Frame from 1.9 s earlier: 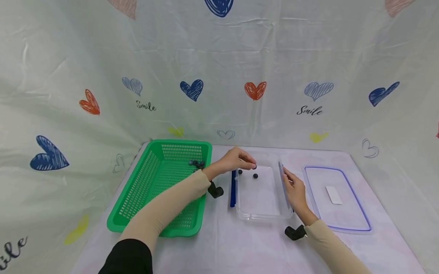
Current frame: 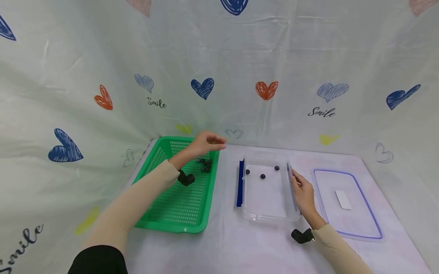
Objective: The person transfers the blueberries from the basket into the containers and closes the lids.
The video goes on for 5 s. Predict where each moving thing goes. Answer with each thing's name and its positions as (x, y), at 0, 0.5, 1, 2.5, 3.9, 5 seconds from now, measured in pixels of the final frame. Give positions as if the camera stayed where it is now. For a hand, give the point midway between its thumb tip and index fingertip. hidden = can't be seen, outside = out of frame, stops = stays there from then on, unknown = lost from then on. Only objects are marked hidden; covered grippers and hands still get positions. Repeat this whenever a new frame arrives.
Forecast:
left hand: (223, 145) (206, 150) (197, 156) (201, 168) (200, 167) (202, 157)

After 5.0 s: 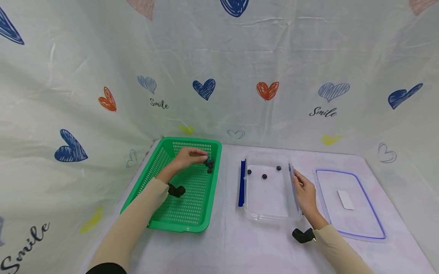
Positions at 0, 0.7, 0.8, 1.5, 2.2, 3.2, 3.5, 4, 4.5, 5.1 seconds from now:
blueberry: (207, 158) (224, 156) (227, 156) (247, 158) (263, 165) (260, 190) stops
left hand: (204, 157) (221, 157) (224, 157) (245, 158) (260, 165) (262, 167) (258, 163) (242, 151) (224, 144) (202, 147)

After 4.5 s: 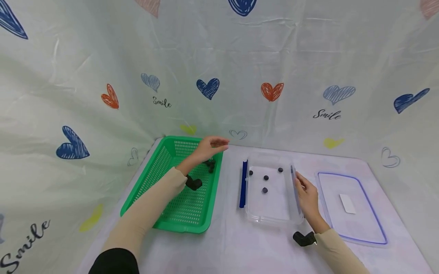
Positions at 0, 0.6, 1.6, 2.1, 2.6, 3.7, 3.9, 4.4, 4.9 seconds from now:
left hand: (226, 145) (204, 147) (197, 157) (198, 160) (200, 161) (197, 160) (197, 160) (198, 158) (201, 155)

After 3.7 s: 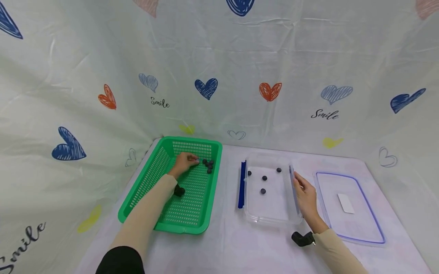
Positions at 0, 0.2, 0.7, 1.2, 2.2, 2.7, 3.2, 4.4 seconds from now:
pale blueberry: (198, 161) (198, 161) (198, 159) (201, 156) (222, 155) (233, 158) (248, 158) (259, 185)
left hand: (196, 161) (195, 161) (197, 159) (199, 156) (219, 155) (230, 158) (244, 160) (256, 167)

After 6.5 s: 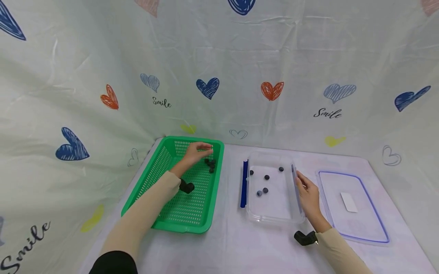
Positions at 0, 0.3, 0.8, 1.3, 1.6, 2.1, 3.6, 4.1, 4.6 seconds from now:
dark blueberry: (206, 161) (206, 161) (206, 161) (207, 161) (208, 161) (208, 161) (200, 156) (198, 153) (202, 151)
left hand: (210, 149) (205, 152) (202, 157) (203, 159) (203, 160) (204, 161) (196, 155) (195, 152) (199, 150)

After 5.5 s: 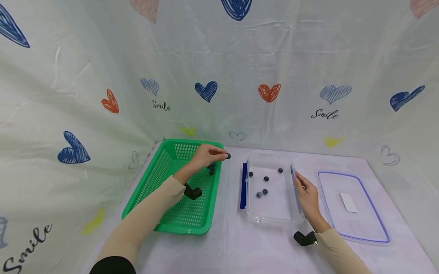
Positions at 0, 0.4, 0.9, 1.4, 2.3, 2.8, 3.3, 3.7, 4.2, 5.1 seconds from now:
dark blueberry: (228, 156) (241, 159) (253, 163) (256, 166) (257, 192) stops
left hand: (225, 156) (239, 160) (251, 163) (255, 166) (251, 163) (241, 153) (228, 145) (215, 148) (208, 154) (205, 162)

